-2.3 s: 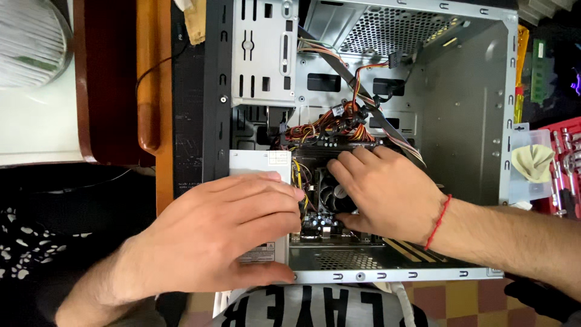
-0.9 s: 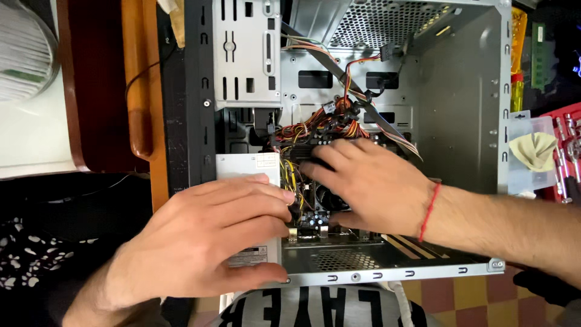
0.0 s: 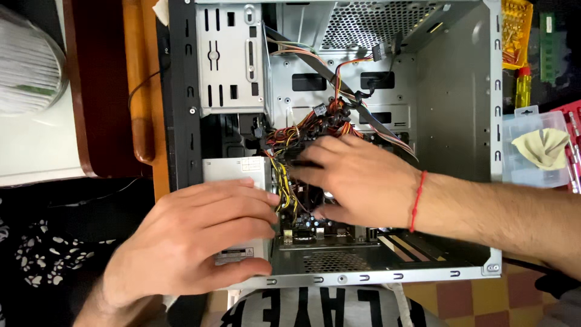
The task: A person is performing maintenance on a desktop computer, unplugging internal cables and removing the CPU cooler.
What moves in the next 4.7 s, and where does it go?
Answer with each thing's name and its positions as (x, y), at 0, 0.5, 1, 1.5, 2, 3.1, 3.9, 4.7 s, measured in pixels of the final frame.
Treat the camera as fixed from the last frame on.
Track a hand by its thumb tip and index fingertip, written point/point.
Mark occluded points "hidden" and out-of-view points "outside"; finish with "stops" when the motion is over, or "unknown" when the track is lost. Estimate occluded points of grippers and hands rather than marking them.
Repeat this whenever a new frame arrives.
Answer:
left hand: (277, 269)/(269, 237) (282, 268)/(271, 239) (284, 265)/(276, 239) (284, 264)/(276, 238) (283, 264)/(275, 239) (329, 325)/(275, 236) (281, 205)/(270, 207) (308, 240)/(253, 241)
right hand: (320, 220)/(293, 180) (322, 195)/(276, 183) (334, 176)/(296, 160) (324, 181)/(283, 183) (306, 177)/(302, 180) (296, 169)/(314, 177) (307, 167)/(297, 178) (314, 167)/(287, 181)

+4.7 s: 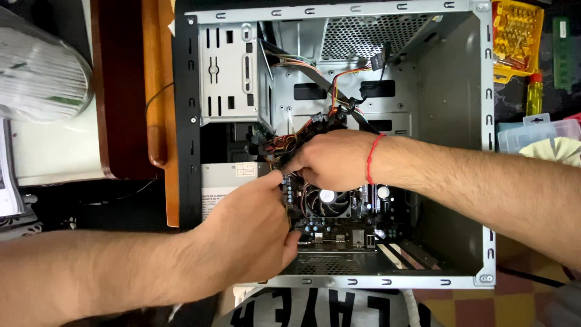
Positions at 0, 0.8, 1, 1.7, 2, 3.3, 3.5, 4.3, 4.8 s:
left hand: (301, 240)/(249, 239) (300, 235)/(266, 226) (263, 218)/(242, 240) (190, 173)/(218, 160) (206, 173)/(225, 153) (214, 180)/(228, 154) (215, 180)/(228, 152) (216, 181)/(230, 159) (221, 182)/(230, 157)
right hand: (309, 170)/(285, 183) (301, 166)/(306, 170) (309, 162)/(310, 171) (303, 167)/(305, 175) (300, 168)/(302, 175) (302, 168)/(303, 177) (302, 167)/(303, 177) (301, 167)/(305, 176) (300, 170)/(300, 171)

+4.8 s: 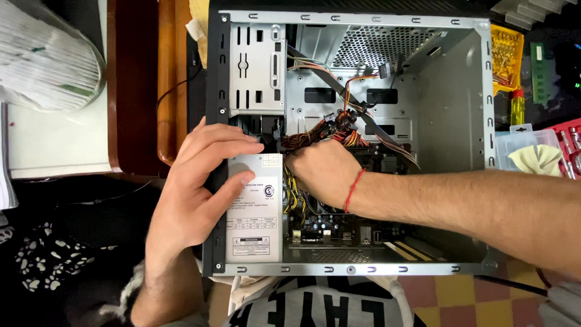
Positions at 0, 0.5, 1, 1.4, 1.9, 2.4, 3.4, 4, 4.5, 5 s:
thin fan cable with white connector: hidden hidden hidden hidden hidden (309, 176) (354, 200) (314, 185) (306, 195) (308, 193)
left hand: (249, 174)/(259, 151) (254, 179)/(258, 149) (257, 182)/(260, 147) (257, 182)/(259, 146) (259, 186)/(259, 146) (258, 187)/(258, 147) (342, 198)/(344, 178) (304, 184)/(314, 190) (303, 201)/(301, 195) (309, 193)/(308, 195)
right hand: (306, 172)/(306, 173) (305, 173)/(308, 175) (307, 170)/(310, 177) (308, 169)/(309, 175) (312, 168)/(309, 176) (315, 174)/(320, 175) (367, 203)/(363, 200) (361, 206)/(355, 183) (345, 222)/(341, 181) (346, 221)/(343, 178)

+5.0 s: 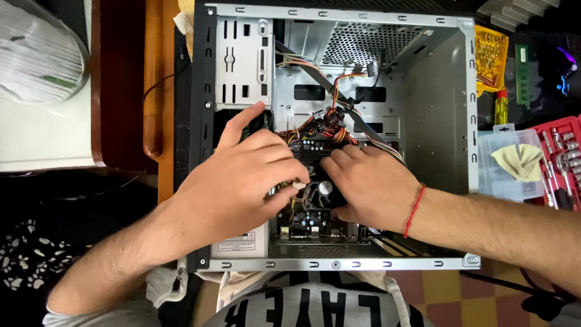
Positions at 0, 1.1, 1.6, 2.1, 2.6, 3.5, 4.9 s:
left hand: (299, 186)/(298, 187) (278, 188)/(313, 188) (205, 185)/(229, 173) (182, 189)/(226, 185) (182, 187)/(224, 185) (185, 187)/(225, 185) (179, 185)/(228, 188)
right hand: (337, 215)/(334, 172) (314, 225)/(301, 195) (335, 231)/(346, 212) (313, 214)/(291, 178) (317, 209)/(297, 180) (314, 210)/(297, 184) (312, 212)/(295, 182)

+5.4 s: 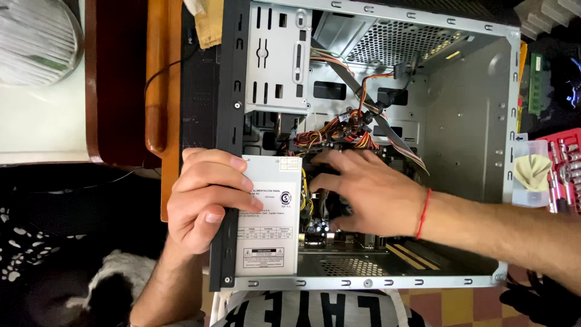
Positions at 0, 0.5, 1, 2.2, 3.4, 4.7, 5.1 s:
CPU cooler with black fan and aluminium heatsink: (342, 202) (342, 202) (342, 202) (356, 205) (337, 194) (340, 197) (340, 197)
left hand: (212, 211)/(257, 207) (215, 210)/(257, 205) (214, 209)/(256, 206) (368, 234)/(374, 196) (329, 220)/(336, 174) (330, 221)/(337, 180) (328, 221)/(339, 179)
right hand: (333, 228)/(314, 195) (349, 225)/(323, 190) (349, 227)/(326, 190) (396, 226)/(409, 211) (383, 203)/(404, 206) (384, 203)/(399, 209) (393, 206)/(404, 209)

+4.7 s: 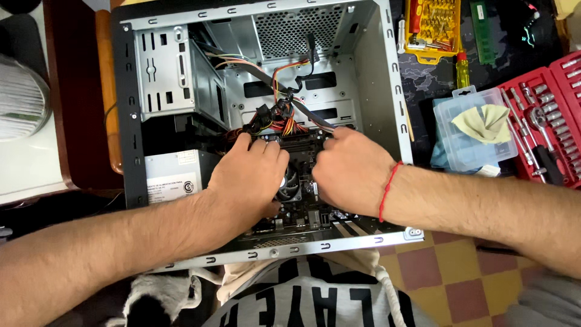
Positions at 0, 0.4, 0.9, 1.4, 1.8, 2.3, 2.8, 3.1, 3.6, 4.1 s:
CPU cooler with black fan and aluminium heatsink: (285, 182) (285, 182) (287, 183) (288, 182) (289, 180) (282, 167) (286, 151) (306, 155) (318, 151) (337, 188)
left hand: (274, 205)/(274, 165) (274, 205)/(277, 164) (279, 207)/(276, 164) (280, 209)/(274, 166) (276, 207)/(276, 163) (273, 200)/(266, 154) (287, 197)/(284, 130) (299, 170)/(301, 135) (306, 148)/(319, 167) (347, 253)/(333, 179)
right hand: (318, 178)/(335, 181) (327, 179)/(339, 181) (310, 179)/(315, 169) (305, 168)/(311, 167) (314, 182)/(318, 168) (321, 173)/(321, 165) (345, 196)/(321, 147) (343, 206)/(325, 123) (352, 214)/(350, 116) (376, 281)/(390, 159)

